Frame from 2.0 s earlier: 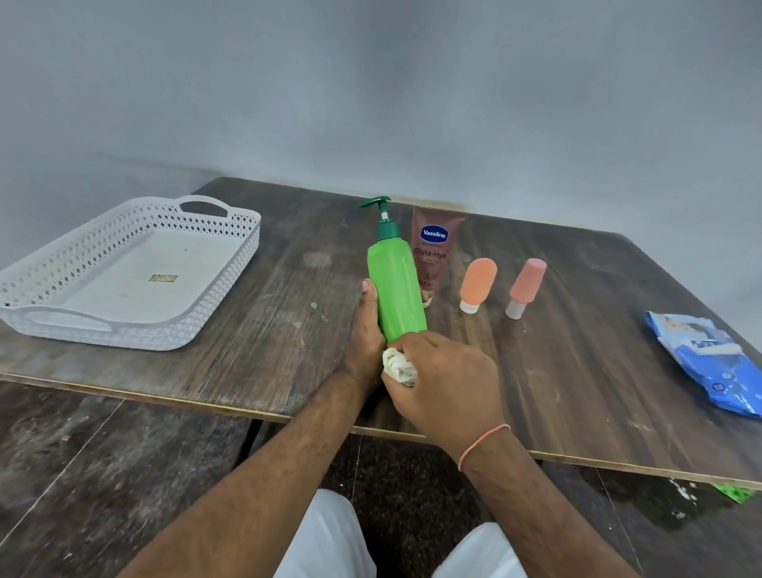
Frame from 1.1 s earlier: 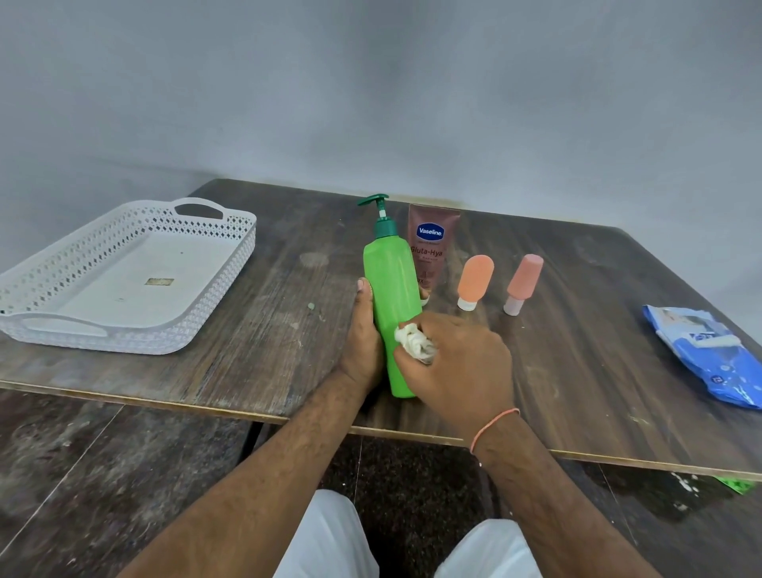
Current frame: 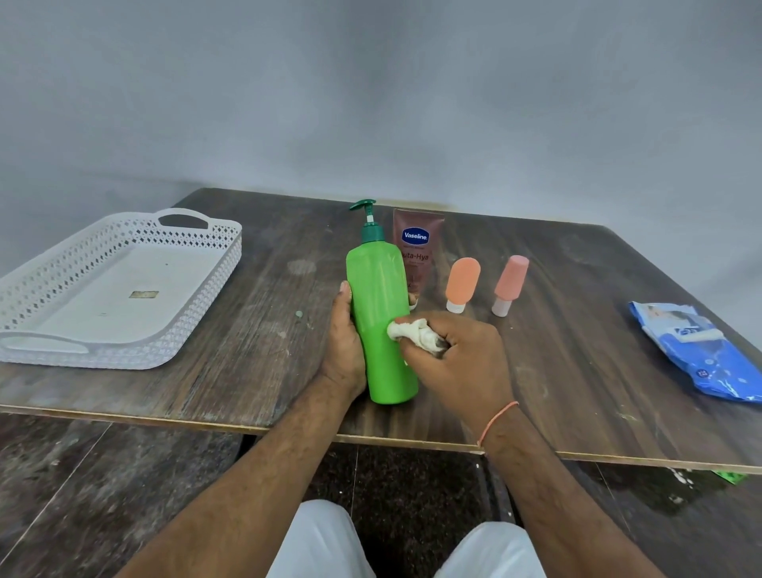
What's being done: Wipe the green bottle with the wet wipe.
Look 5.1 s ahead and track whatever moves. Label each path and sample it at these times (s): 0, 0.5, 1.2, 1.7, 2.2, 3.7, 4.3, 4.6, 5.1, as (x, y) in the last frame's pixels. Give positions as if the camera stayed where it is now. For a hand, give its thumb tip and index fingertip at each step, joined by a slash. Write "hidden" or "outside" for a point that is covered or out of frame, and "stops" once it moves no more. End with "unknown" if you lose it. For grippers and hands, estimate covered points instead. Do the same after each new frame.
crumpled white wet wipe: (418, 334) (435, 335) (437, 320) (428, 316) (430, 311) (390, 333) (388, 317) (390, 311) (396, 292)
left hand: (348, 285)/(404, 290) (349, 288)/(407, 294) (355, 289)/(409, 297) (354, 289)/(400, 297) (358, 291)/(407, 296) (367, 292)/(403, 307) (368, 292)/(401, 300) (372, 283)/(402, 294) (369, 287)/(398, 291)
right hand: (406, 332)/(405, 332) (420, 334)/(419, 335) (421, 318)/(421, 317) (413, 319)/(411, 311) (414, 311)/(413, 306) (378, 330)/(383, 320) (375, 315)/(384, 312) (376, 307)/(384, 305) (383, 288)/(395, 292)

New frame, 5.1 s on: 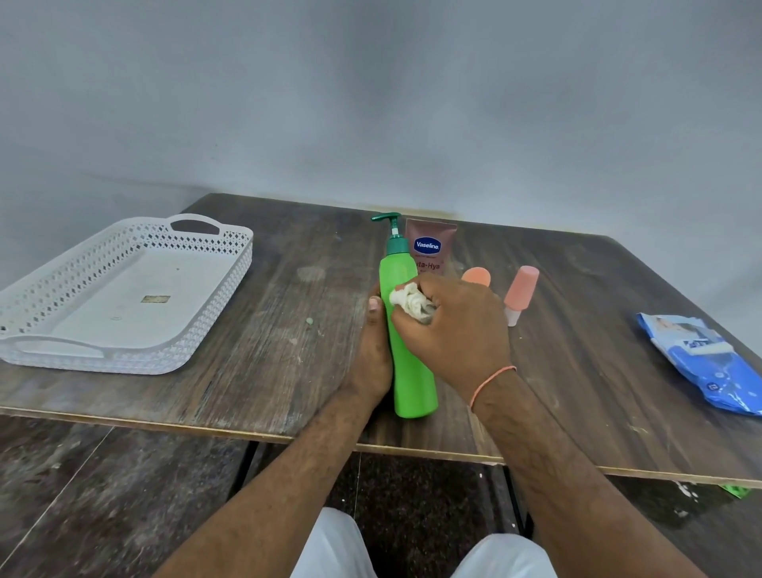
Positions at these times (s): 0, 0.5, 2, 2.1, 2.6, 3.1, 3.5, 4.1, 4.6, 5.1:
crumpled white wet wipe: (412, 301) (416, 276) (449, 276) (452, 278) (453, 299) (453, 316) (439, 306) (426, 327) (389, 264) (386, 348)
left hand: (383, 296)/(410, 300) (384, 292)/(409, 295) (377, 299)/(431, 304) (376, 299)/(431, 305) (373, 300)/(425, 312) (374, 300)/(422, 307) (373, 303)/(427, 305) (375, 300)/(429, 301) (372, 300)/(427, 308) (382, 312)/(418, 321)
right hand: (399, 298)/(410, 302) (406, 277)/(409, 278) (433, 276)/(436, 275) (436, 275)/(439, 280) (435, 298)/(435, 293) (434, 317)/(434, 315) (427, 307)/(424, 296) (412, 329)/(410, 323) (389, 273)/(381, 255) (392, 351)/(386, 343)

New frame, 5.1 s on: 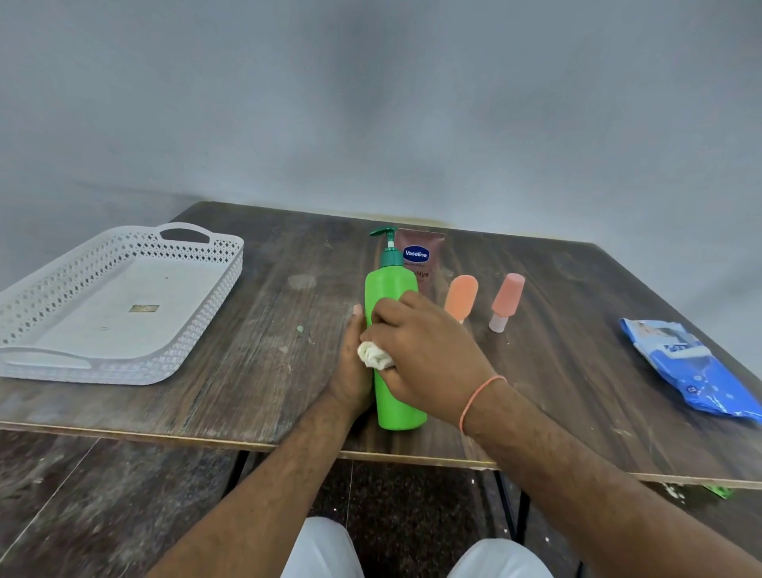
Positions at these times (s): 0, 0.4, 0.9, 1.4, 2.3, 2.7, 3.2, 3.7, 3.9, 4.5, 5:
green pump bottle: (393, 331) (394, 336) (392, 331) (387, 329) (410, 329) (420, 320) (433, 340) (423, 346) (414, 332) (406, 335) (404, 333)
crumpled white wet wipe: (375, 355) (392, 442) (438, 420) (440, 346) (444, 272) (471, 275) (466, 282) (420, 302) (418, 351) (446, 431) (456, 373)
left hand: (372, 319)/(407, 329) (363, 301)/(424, 323) (360, 304)/(420, 319) (354, 305)/(408, 313) (401, 315)/(390, 288) (453, 323)/(425, 278) (387, 275)/(435, 283) (388, 289)/(428, 294) (373, 284)/(429, 297) (362, 286)/(413, 291) (363, 283)/(412, 288)
right hand: (382, 359)/(376, 351) (397, 436)/(378, 420) (422, 418)/(420, 403) (420, 347)/(423, 333) (423, 270)/(425, 258) (453, 273)/(450, 256) (463, 284)/(457, 260) (423, 296)/(408, 279) (426, 349)/(407, 330) (447, 424)/(423, 411) (447, 373)/(434, 356)

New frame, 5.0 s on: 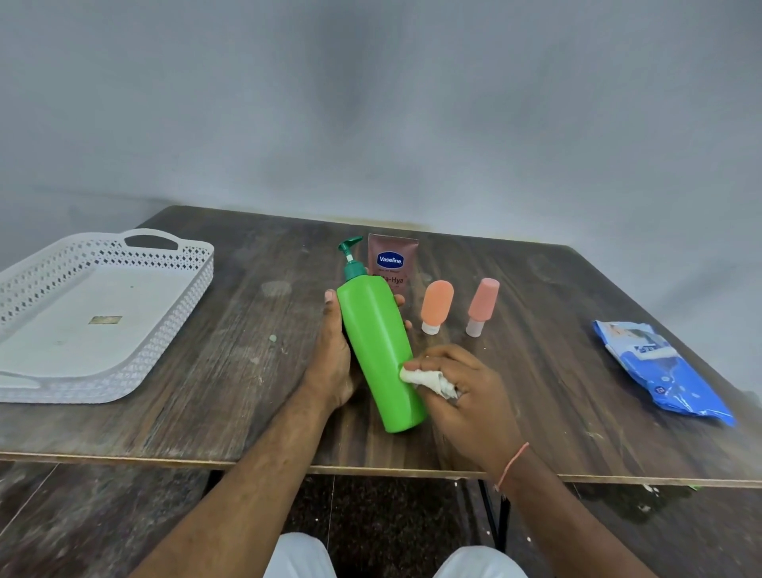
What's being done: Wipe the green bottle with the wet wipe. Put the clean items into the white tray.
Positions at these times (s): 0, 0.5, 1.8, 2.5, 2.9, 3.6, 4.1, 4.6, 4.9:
green pump bottle: (379, 341) (383, 330) (410, 352) (431, 351) (428, 354) (419, 354) (396, 342) (394, 341) (387, 337)
crumpled white wet wipe: (430, 381) (416, 307) (432, 295) (440, 302) (487, 252) (475, 254) (443, 385) (457, 410) (459, 410)
left hand: (335, 290)/(387, 295) (351, 285)/(390, 289) (417, 308)/(403, 265) (466, 344)/(435, 284) (459, 344)/(435, 283) (443, 347)/(429, 282) (396, 343)/(386, 287) (390, 420)/(371, 348) (381, 414)/(368, 358)
right hand: (421, 381)/(407, 364) (409, 306)/(401, 290) (421, 292)/(419, 268) (438, 298)/(429, 273) (489, 251)/(480, 227) (482, 264)/(459, 238) (443, 401)/(430, 369) (446, 419)/(452, 378) (394, 393)/(405, 372)

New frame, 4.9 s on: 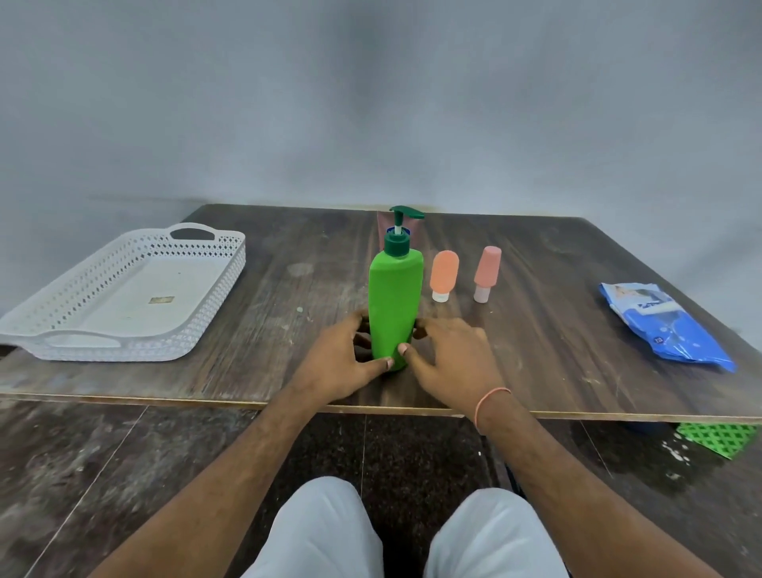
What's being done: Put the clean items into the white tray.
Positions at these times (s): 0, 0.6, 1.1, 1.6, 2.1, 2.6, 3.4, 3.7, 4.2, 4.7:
green pump bottle: (394, 297) (329, 263) (322, 247) stops
crumpled white wet wipe: (464, 362) (468, 362) (468, 362) (468, 362) (497, 358) (525, 355) (623, 364) stops
left hand: (393, 363)/(380, 318) (331, 323)/(319, 288) (318, 305)/(310, 273) (321, 311)/(287, 269) (374, 355)/(372, 318) (378, 355)/(373, 328) (386, 358)/(385, 320) (398, 363)/(389, 328) (394, 373)/(386, 336) (319, 269)/(306, 287)
right hand: (403, 345)/(413, 330) (338, 343)/(354, 303) (335, 322)/(341, 290) (336, 322)/(342, 290) (421, 364)/(416, 326) (532, 372)/(519, 347) (506, 354)/(510, 315) (412, 354)/(412, 321) (412, 367)/(414, 337) (424, 262)/(424, 277)

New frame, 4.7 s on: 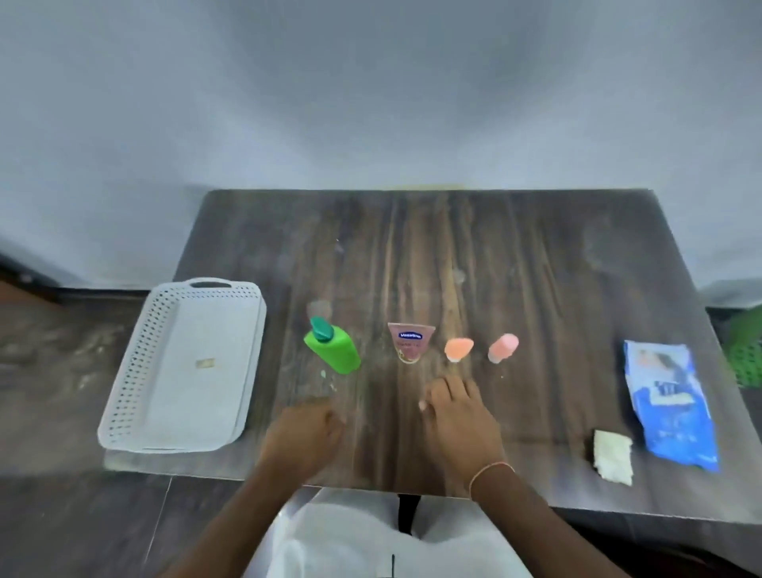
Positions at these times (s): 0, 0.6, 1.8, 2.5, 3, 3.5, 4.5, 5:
green pump bottle: (332, 347) (333, 342) (130, 379) (80, 410) (70, 417) (68, 413) (52, 408) (42, 405)
pink Vaseline lotion tube: (410, 342) (406, 341) (186, 375) (122, 419) (125, 427) (127, 426) (136, 423) (136, 423)
left hand: (334, 421)/(325, 432) (329, 353)/(328, 310) (114, 390)/(110, 359) (63, 423)/(72, 394) (58, 430)/(71, 398) (60, 427)/(74, 396) (79, 388)/(94, 333) (291, 359)/(305, 320)
right hand: (431, 402)/(432, 402) (413, 335)/(406, 327) (182, 358)/(173, 356) (110, 413)/(109, 414) (114, 424)/(120, 425) (127, 425)/(123, 418) (116, 398)/(138, 354) (317, 370)/(332, 336)

